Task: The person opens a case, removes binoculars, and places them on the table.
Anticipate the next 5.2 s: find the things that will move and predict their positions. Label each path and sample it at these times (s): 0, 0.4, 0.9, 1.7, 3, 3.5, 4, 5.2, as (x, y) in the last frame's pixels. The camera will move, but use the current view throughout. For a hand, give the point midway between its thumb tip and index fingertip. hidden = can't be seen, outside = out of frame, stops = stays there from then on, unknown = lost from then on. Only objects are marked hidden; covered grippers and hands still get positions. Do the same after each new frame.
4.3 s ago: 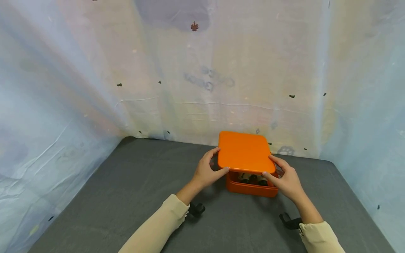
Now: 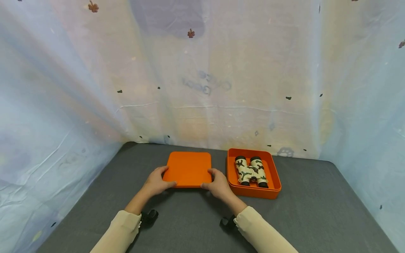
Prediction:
left hand: (168, 174) (168, 176) (168, 179) (168, 179) (203, 170) (216, 172) (225, 173) (229, 170)
right hand: (202, 178) (202, 180) (201, 182) (199, 184) (239, 176) (247, 173) stops

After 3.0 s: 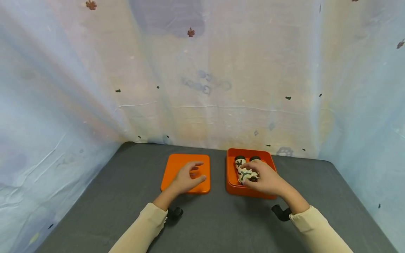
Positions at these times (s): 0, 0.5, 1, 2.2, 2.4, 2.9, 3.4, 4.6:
left hand: (203, 171) (216, 173) (225, 173) (228, 171) stops
right hand: (239, 176) (247, 173) (247, 172) (247, 173) (247, 173) (246, 171) (245, 168) (247, 175)

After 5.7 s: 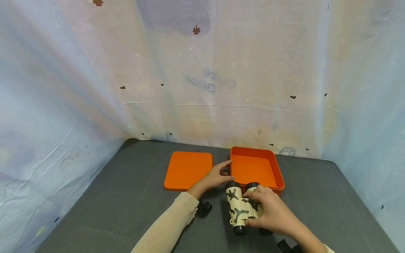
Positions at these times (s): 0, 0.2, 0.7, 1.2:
camouflage binoculars: (247, 208) (244, 212) (238, 216) (235, 217)
right hand: (240, 212) (238, 216) (232, 221) (230, 223)

